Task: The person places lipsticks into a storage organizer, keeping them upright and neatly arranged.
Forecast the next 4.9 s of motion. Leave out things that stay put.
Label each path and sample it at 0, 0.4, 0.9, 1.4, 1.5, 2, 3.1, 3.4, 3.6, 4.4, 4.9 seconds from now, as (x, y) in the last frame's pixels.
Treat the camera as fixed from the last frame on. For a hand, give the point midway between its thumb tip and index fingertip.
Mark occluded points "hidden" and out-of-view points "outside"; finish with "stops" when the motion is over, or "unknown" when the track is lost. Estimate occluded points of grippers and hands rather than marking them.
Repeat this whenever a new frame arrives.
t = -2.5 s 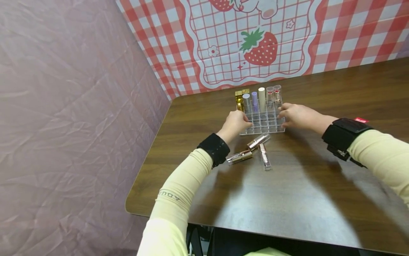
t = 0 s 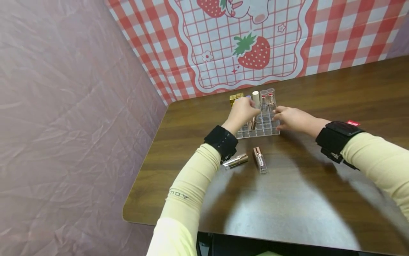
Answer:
rose-gold lipstick with clear cap: (254, 119) (251, 103) (250, 103) (251, 105) (251, 106) (251, 106) hidden hidden hidden hidden hidden
left hand: (257, 112) (256, 93) (254, 94) (254, 97) (254, 97) (254, 98) (254, 97) (255, 98) (256, 98) (255, 103) (254, 104)

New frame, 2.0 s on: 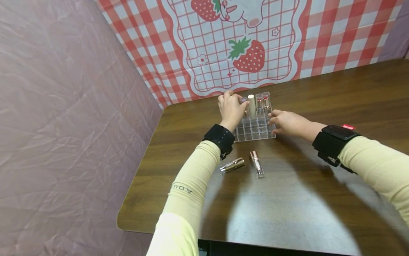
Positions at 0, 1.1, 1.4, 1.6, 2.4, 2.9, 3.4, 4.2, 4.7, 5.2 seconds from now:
left hand: (249, 101) (250, 100) (250, 101) (251, 101) (250, 106) (250, 107) (249, 108) (242, 101) (228, 118) (224, 141)

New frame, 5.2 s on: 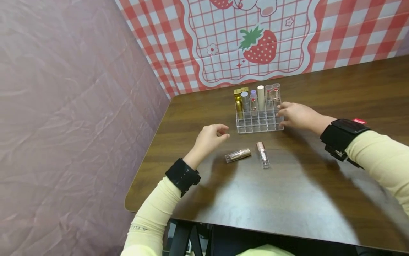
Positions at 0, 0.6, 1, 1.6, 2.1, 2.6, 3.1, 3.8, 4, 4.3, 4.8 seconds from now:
gold lipstick with clear cap: (238, 155) (238, 155) (238, 155) (237, 155) (237, 154) (238, 139) (243, 121) (253, 102) (253, 100) (258, 95) (263, 95)
left hand: (233, 132) (236, 152) (235, 156) (233, 161) (233, 158) (233, 144) (238, 125) (250, 100) (253, 94) (260, 89) (266, 88)

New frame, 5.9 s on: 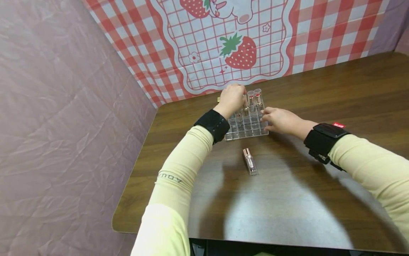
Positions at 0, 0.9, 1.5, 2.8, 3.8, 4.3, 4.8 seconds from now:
gold lipstick with clear cap: (245, 103) (247, 107) (243, 112) stops
left hand: (247, 98) (248, 102) (239, 101) (238, 133) (254, 159) (257, 167) (257, 166)

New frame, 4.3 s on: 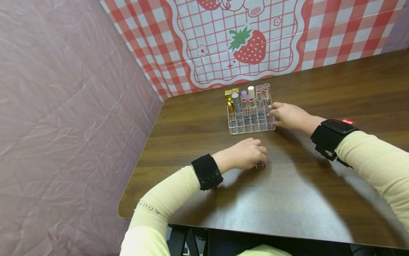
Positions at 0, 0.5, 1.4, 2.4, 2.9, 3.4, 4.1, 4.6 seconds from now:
pink-gold lipstick with clear cap: (259, 163) (260, 163) (265, 133) (259, 98) (259, 98) (260, 99) (261, 103) (260, 104)
left hand: (264, 162) (264, 161) (268, 129) (263, 91) (264, 90) (264, 93) (264, 97) (265, 98)

